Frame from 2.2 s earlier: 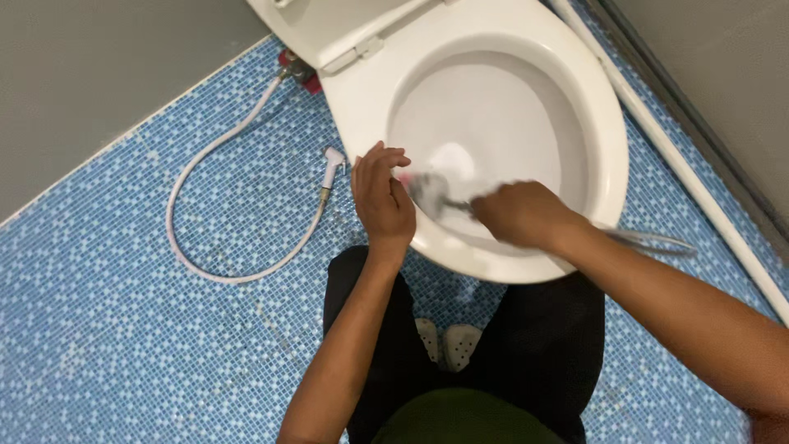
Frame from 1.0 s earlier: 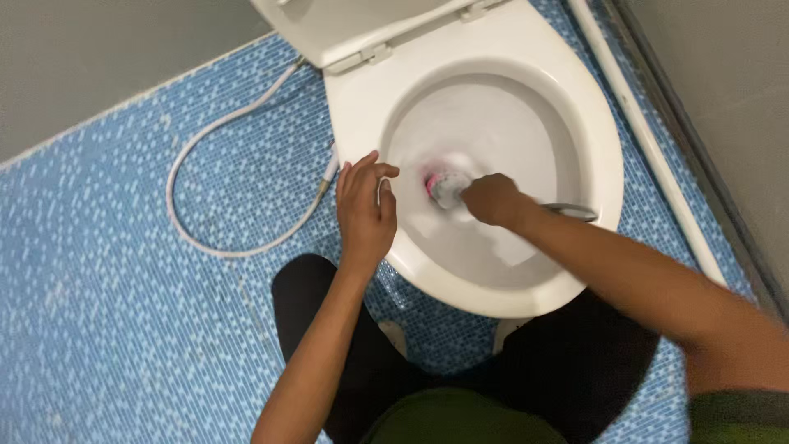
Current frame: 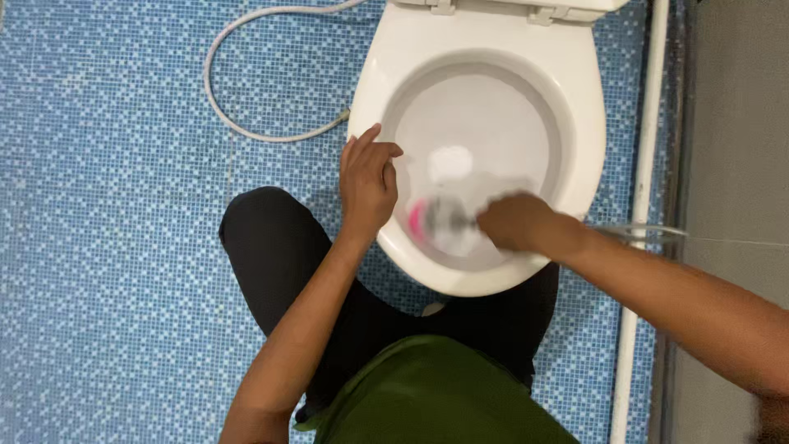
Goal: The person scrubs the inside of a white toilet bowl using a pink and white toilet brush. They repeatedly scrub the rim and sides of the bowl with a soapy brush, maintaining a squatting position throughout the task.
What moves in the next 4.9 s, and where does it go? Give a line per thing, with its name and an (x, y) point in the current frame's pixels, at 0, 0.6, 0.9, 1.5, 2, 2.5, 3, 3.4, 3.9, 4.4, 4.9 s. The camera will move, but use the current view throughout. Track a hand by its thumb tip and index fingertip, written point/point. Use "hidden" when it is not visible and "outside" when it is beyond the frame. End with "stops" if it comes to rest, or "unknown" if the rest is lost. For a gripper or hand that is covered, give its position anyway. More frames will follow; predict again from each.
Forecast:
pink and white toilet brush: (443, 220) (470, 248) (465, 218) (441, 185) (433, 191) (407, 174) (408, 156) (406, 168) (408, 149) (410, 117) (408, 132)
left hand: (385, 164)/(398, 158) (383, 165)/(396, 162) (384, 164)/(397, 160) (396, 169)/(408, 164) (399, 172)/(409, 166) (392, 138)/(398, 136) (384, 126)/(392, 124) (377, 119)/(386, 119) (380, 117)/(387, 115) (384, 117)/(390, 115) (382, 134)/(389, 133)
right hand: (496, 235)/(493, 234) (524, 254)/(523, 251) (515, 227)/(495, 224) (464, 190)/(464, 195) (476, 209)/(475, 213) (440, 210)/(450, 216) (428, 183)/(436, 195) (423, 197)/(434, 211) (419, 176)/(431, 190) (413, 163)/(423, 178) (420, 173)/(430, 185)

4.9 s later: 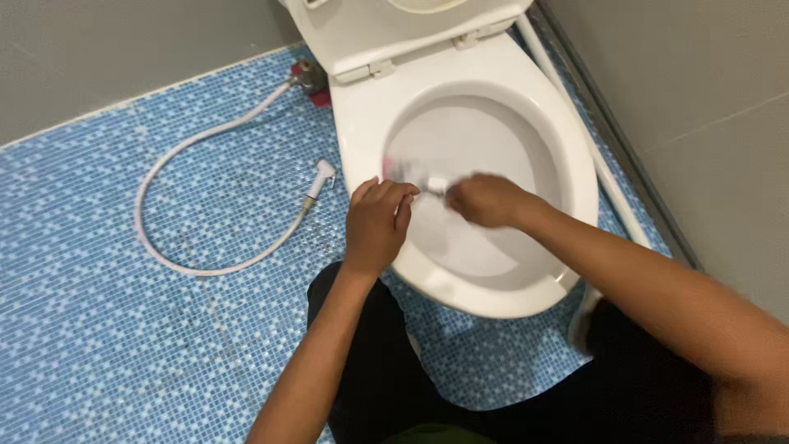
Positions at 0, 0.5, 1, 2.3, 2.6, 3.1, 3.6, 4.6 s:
pink and white toilet brush: (408, 175) (404, 162) (398, 177) (478, 232) (417, 226) (464, 240) (480, 242) (465, 239)
left hand: (408, 194)/(413, 190) (413, 196)/(415, 179) (449, 239)/(423, 211) (450, 261)/(444, 240) (456, 263)/(445, 237) (461, 267)/(453, 239) (463, 259)/(456, 239) (461, 258)/(454, 239)
right hand: (444, 208)/(454, 213) (449, 174)/(456, 178) (437, 157)/(441, 151) (506, 184)/(507, 179) (464, 213)/(462, 208) (496, 206)/(491, 200) (511, 202)/(513, 196) (492, 204)/(489, 198)

